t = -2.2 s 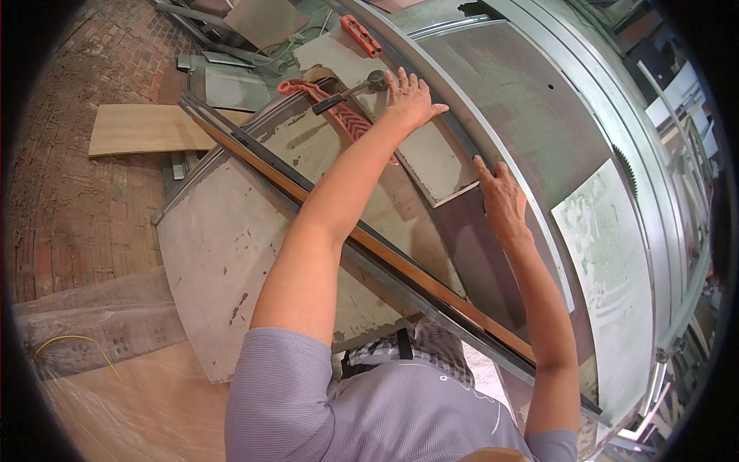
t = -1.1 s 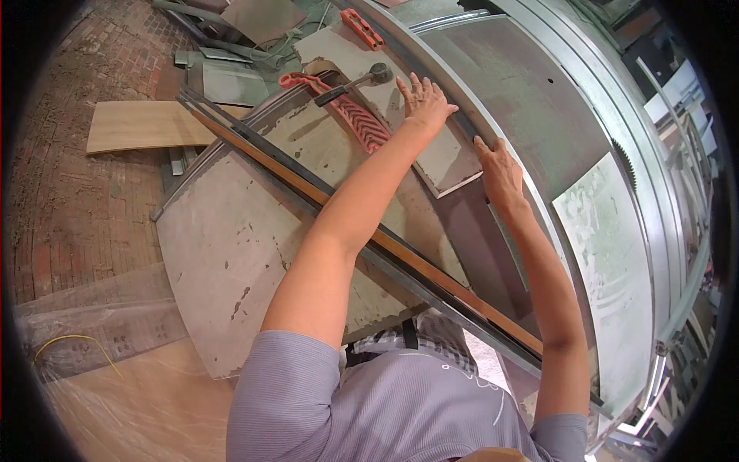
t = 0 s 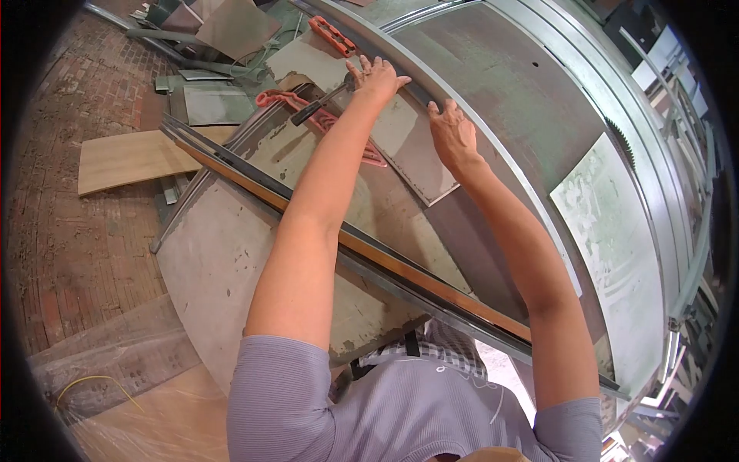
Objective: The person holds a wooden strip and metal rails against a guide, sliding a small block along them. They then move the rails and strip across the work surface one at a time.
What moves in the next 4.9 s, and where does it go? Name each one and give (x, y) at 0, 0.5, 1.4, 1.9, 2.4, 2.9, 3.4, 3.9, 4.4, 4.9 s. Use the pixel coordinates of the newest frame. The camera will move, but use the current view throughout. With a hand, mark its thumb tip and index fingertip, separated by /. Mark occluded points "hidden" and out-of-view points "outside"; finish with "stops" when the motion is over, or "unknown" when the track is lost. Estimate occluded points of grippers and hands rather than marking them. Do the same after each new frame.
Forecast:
long dark rail with a pale edge: (398, 76) (386, 65) (388, 44) (416, 36) (433, 32) (443, 61) (431, 271) (475, 339) (482, 349) (486, 344)
left hand: (408, 78)/(383, 63) (392, 65)/(370, 52) (417, 71)/(378, 66) (409, 77)/(432, 100) (388, 8)/(415, 12) (420, 36)/(435, 40) (419, 302)/(454, 295) (488, 381)/(502, 368) (498, 366)/(504, 355) (498, 372)/(497, 363)
right hand: (439, 120)/(438, 107) (419, 102)/(420, 93) (498, 111)/(495, 106) (607, 108)/(597, 99) (602, 126)/(573, 85) (585, 211)/(570, 167) (572, 411)/(579, 395) (587, 419)/(591, 407) (597, 413)/(600, 401) (598, 407)/(605, 396)

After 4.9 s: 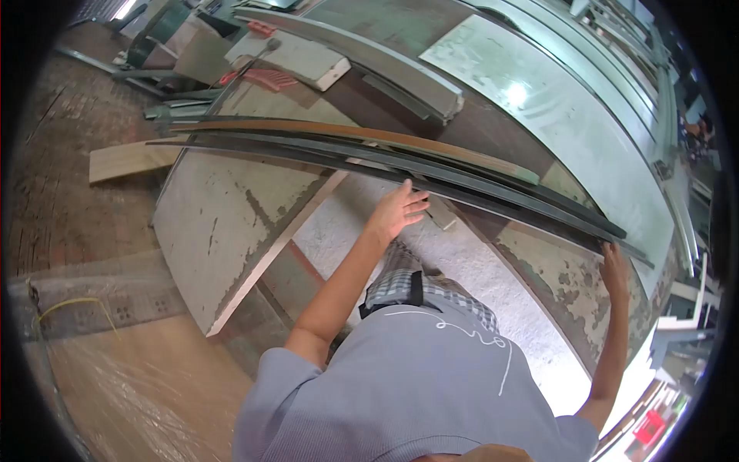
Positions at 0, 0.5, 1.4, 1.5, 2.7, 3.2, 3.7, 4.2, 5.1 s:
long brown wooden strip: (369, 134) (369, 134) (300, 139) (304, 146) (477, 172) (472, 157) (460, 142) (445, 125) (419, 98)
left hand: (409, 183)/(417, 190) (352, 186)/(360, 188) (262, 136)/(278, 137) (264, 139)/(281, 139) (489, 189)/(495, 193) (489, 172)/(462, 149) (482, 151)/(450, 127) (453, 120)/(421, 97) (421, 85)/(391, 75)
right hand: (606, 262)/(607, 244) (524, 184)/(522, 160) (545, 219)/(541, 195) (541, 237)/(537, 213) (596, 383)/(605, 371) (609, 372)/(618, 358) (613, 358)/(621, 344) (614, 331)/(622, 315) (614, 288)/(619, 269)

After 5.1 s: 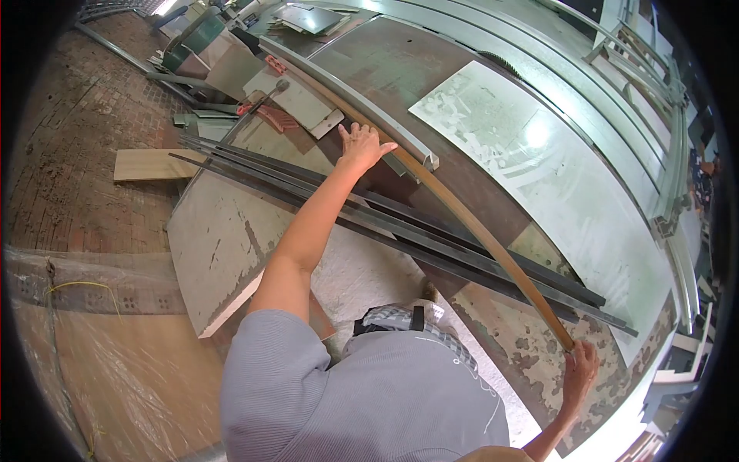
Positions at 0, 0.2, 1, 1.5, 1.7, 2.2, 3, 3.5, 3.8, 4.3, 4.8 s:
long brown wooden strip: (400, 154) (392, 146) (379, 133) (369, 127) (370, 128) (378, 136) (361, 125) (352, 115) (345, 107) (329, 94) (317, 87)
left hand: (394, 146)/(370, 134) (384, 137)/(361, 126) (355, 112)/(334, 106) (349, 106)/(330, 98) (358, 112)/(337, 97) (369, 123)/(350, 112) (357, 112)/(340, 104) (345, 103)/(329, 96) (335, 95)/(321, 90) (322, 85)/(310, 81) (311, 79)/(300, 75)
right hand: (570, 361)/(578, 343) (563, 350)/(571, 332) (529, 302)/(535, 279) (519, 292)/(523, 270) (521, 294)/(524, 272) (521, 290)/(523, 269) (504, 272)/(507, 251) (485, 248)/(487, 225) (466, 227)/(467, 202) (439, 197)/(435, 171) (408, 170)/(393, 149)

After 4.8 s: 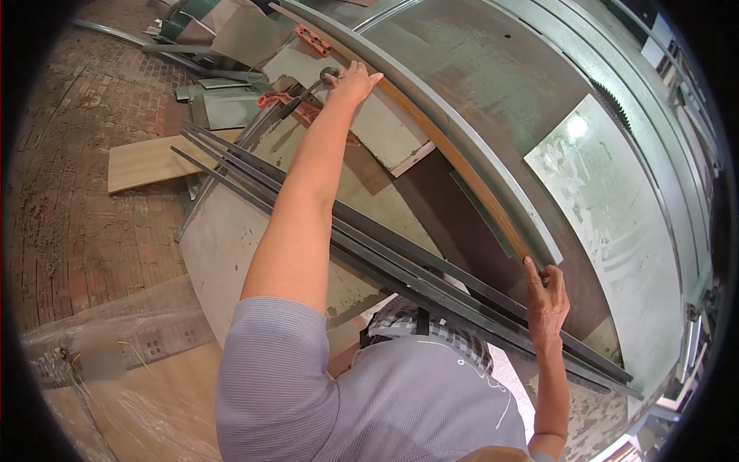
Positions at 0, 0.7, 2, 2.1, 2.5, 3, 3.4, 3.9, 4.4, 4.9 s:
long brown wooden strip: (406, 105) (394, 96) (390, 94) (388, 91) (373, 77) (364, 68) (364, 73) (371, 79) (356, 68) (346, 58)
left hand: (380, 75)/(358, 64) (368, 64)/(348, 54) (392, 86)/(367, 68) (387, 82)/(363, 66) (373, 69)/(352, 57) (360, 60)/(342, 49) (393, 90)/(377, 75) (393, 91)/(376, 75) (376, 77)/(360, 65) (356, 57)/(341, 50)
right hand: (537, 285)/(531, 261) (526, 263)/(512, 232) (496, 217)/(477, 183) (490, 210)/(470, 175) (470, 180)/(449, 148) (452, 158)/(432, 129) (451, 159)/(433, 129) (459, 174)/(450, 147) (441, 152)/(429, 125) (407, 115)/(400, 93)

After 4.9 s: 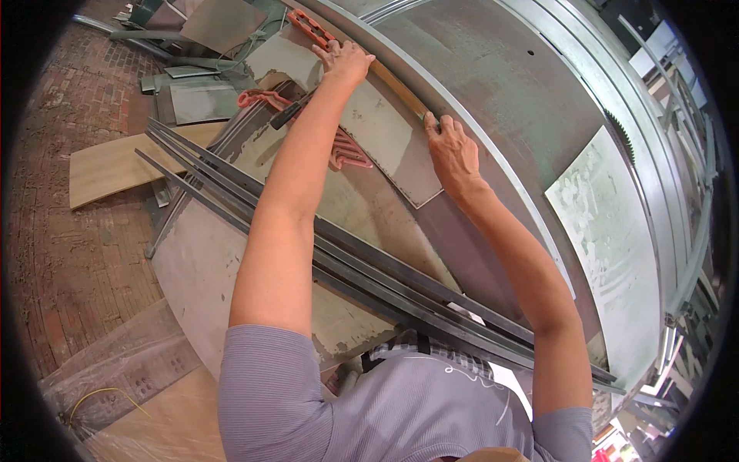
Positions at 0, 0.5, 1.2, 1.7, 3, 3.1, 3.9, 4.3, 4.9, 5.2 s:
long dark rail with a pale edge: (335, 284) (335, 284) (335, 284) (335, 284) (335, 284) (335, 284) (335, 284) (335, 284) (469, 313) (463, 333)
long brown wooden strip: (365, 59) (360, 52) (346, 38) (361, 36) (398, 146) (417, 194) (413, 216) (449, 260) (443, 224) (443, 224)
left hand: (371, 58)/(351, 46) (373, 69)/(360, 63) (355, 50)/(341, 44) (363, 50)/(348, 47) (376, 243)/(406, 238) (409, 295)/(430, 292) (449, 329)/(452, 330) (474, 368)/(472, 362) (480, 371)/(481, 369) (485, 420)/(488, 414)
right hand: (440, 142)/(434, 115) (416, 115)/(411, 95) (390, 85)/(387, 72) (374, 71)/(370, 58) (557, 385)/(558, 366) (561, 394)/(563, 379) (573, 392)/(572, 386) (567, 401)/(572, 396) (573, 424)/(588, 417) (571, 441)/(578, 439)

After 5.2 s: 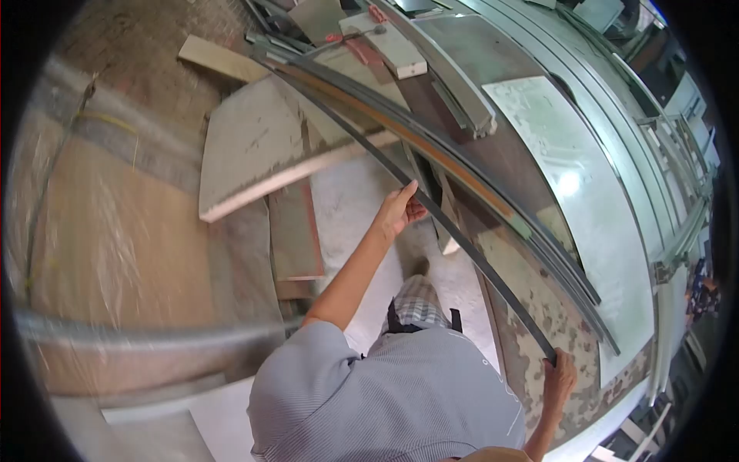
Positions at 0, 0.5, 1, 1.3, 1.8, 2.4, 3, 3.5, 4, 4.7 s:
long dark rail with a pale edge: (420, 196) (470, 326) (487, 373) (513, 403) (534, 419) (561, 431) (572, 404) (563, 384) (579, 369) (579, 326)
left hand: (415, 182)/(420, 191) (484, 341)/(484, 346) (505, 427)/(499, 423) (523, 453)/(520, 447) (539, 449)/(533, 444) (565, 432)/(560, 429) (577, 412)/(572, 410) (570, 398)/(563, 397) (583, 373)/(577, 374) (586, 332)/(581, 340)
right hand: (547, 365)/(558, 353) (540, 461)/(550, 454) outside outside outside outside outside outside outside (591, 457)/(600, 448)

